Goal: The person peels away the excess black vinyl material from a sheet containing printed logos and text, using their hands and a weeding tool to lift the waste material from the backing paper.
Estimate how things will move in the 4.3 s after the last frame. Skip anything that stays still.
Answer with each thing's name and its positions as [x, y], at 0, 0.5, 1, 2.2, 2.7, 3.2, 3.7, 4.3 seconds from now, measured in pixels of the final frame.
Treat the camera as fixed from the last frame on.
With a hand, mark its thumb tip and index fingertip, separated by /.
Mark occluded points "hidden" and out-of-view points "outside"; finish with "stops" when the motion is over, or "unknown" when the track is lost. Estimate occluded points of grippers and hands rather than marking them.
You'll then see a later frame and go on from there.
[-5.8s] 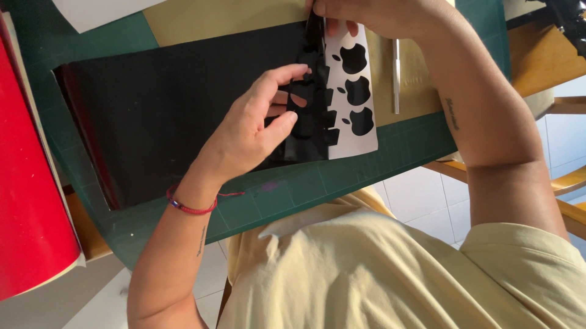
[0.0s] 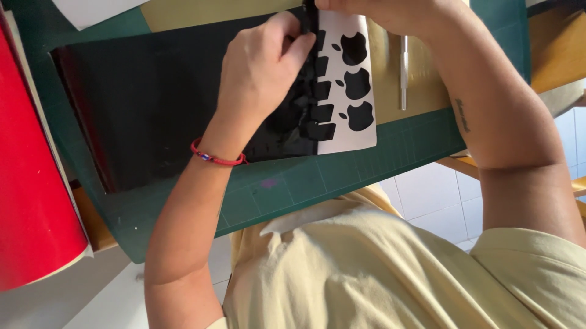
silver craft knife: [404, 66] [404, 66] [404, 66] [404, 66] [404, 66] [415, 34] [453, 54] [316, 105]
black excess vinyl film: [302, 87] [301, 85] [296, 83] [263, 81] [262, 81] [263, 77] [271, 77] [264, 78]
white backing sheet with black decals: [350, 84] [350, 84] [350, 84] [350, 84] [350, 84] [342, 71] [349, 67] [340, 58]
left hand: [308, 38]/[294, 50] [305, 38]/[296, 53] [287, 38]/[288, 48] [235, 31]/[239, 45] [225, 34]/[235, 37] [228, 37]/[235, 38] [240, 35]/[248, 41] [240, 33]/[275, 45]

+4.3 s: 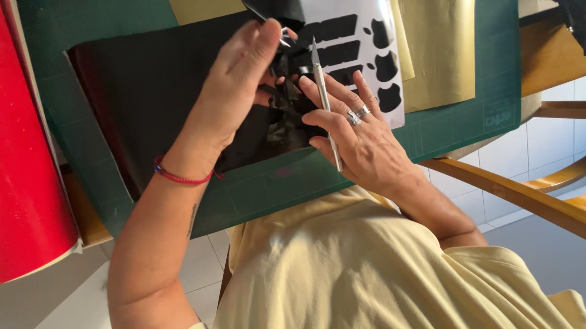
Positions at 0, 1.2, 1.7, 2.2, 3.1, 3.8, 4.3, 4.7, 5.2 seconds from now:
silver craft knife: [325, 105] [353, 73] [354, 74] [356, 73] [357, 72] [358, 74] [360, 74] [373, 84] [356, 92]
black excess vinyl film: [284, 73] [282, 81] [276, 86] [272, 84] [262, 85] stops
white backing sheet with black decals: [355, 60] [346, 73] stops
left hand: [271, 25]/[294, 42] [259, 52]/[272, 30] [249, 52]/[263, 31] [242, 56]/[256, 36] [227, 66]/[231, 49] [218, 70]/[223, 49] [222, 70]/[227, 53] [238, 87]/[235, 57] [226, 75]/[227, 49]
right hand: [314, 132]/[311, 119] [325, 115]/[334, 68] [324, 117]/[335, 71] [326, 117]/[334, 72] [329, 118]/[338, 72] [329, 117]/[339, 71] [331, 120]/[340, 67] [352, 104]/[353, 92] [339, 120]/[342, 80]

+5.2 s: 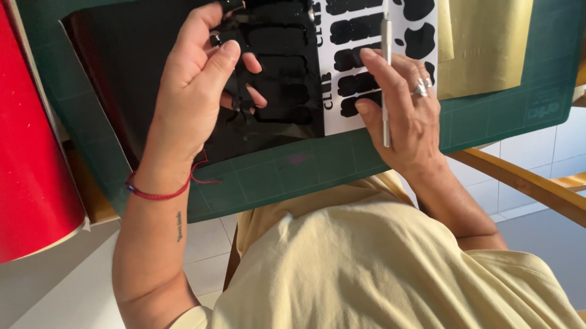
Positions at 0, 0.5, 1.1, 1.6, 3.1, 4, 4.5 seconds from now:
silver craft knife: [386, 73] [364, 75] [364, 74] [365, 74] [347, 31] stops
black excess vinyl film: [273, 62] [270, 61] [262, 59] [258, 60] [257, 57] [249, 58] [245, 58]
left hand: [235, 45]/[237, 14] [232, 43]/[230, 5] [224, 43]/[219, 9] [217, 42]/[217, 9] [215, 42]/[230, 13] [205, 49]/[214, 15] [200, 53]/[207, 19]
right hand: [361, 104]/[368, 57] [341, 103]/[344, 63] [341, 103]/[346, 68] [342, 102]/[346, 68] [328, 67]/[326, 33] stops

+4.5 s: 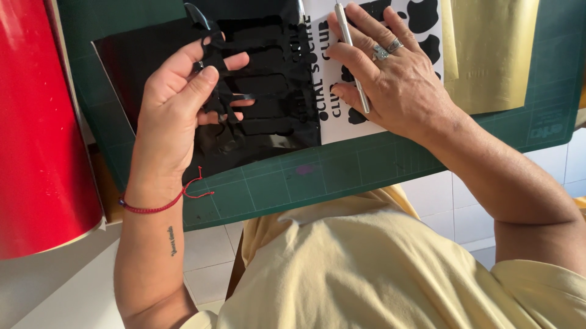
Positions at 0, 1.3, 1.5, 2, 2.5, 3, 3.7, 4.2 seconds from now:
black excess vinyl film: [255, 73] [245, 75] [245, 77] [241, 79] [241, 81] [240, 84] [234, 86] [233, 87]
left hand: [214, 68]/[222, 38] [197, 72]/[203, 42] [196, 72]/[201, 42] [193, 74]/[199, 43] [192, 76]/[198, 43] [190, 75]/[195, 43] [184, 78]/[185, 45] [180, 79]/[182, 45]

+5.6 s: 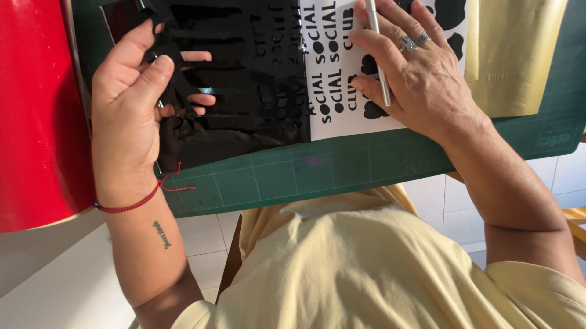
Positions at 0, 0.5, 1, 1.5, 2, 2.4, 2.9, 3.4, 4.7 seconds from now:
silver craft knife: [376, 41] [382, 42] [390, 45] [353, 47] [353, 50] [352, 51] [372, 80] [360, 96] [361, 64]
black excess vinyl film: [231, 69] [236, 73] [242, 72] [244, 71] [244, 70] [244, 71] [246, 72] [244, 72] [237, 75]
left hand: [169, 54]/[172, 21] [179, 62]/[180, 24] [186, 68]/[192, 32] [187, 69]/[169, 21] [185, 75]/outside [188, 79]/[179, 26] [187, 79]/[180, 25] [186, 78]/[177, 25] [182, 79]/[171, 25]
right hand: [352, 77]/[356, 38] [360, 80]/[363, 41] [364, 66]/[372, 43] [335, 58]/[334, 34] [336, 58]/[333, 39] [333, 62]/[333, 44] [343, 73]/[353, 63] [336, 109]/[335, 80] [341, 58]/[341, 54]

